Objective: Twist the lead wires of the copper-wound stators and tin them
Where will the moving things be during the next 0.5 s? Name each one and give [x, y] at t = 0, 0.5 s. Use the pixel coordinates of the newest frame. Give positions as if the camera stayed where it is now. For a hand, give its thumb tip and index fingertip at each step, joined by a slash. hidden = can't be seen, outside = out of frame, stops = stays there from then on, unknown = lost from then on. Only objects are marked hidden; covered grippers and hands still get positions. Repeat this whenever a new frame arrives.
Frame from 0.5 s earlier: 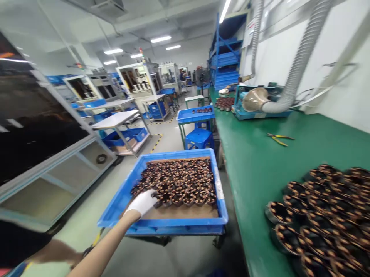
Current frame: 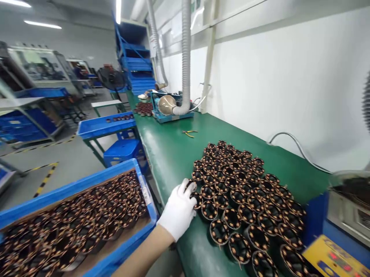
copper-wound stator: [193, 201] outside
left hand: [196, 215]/[196, 205] outside

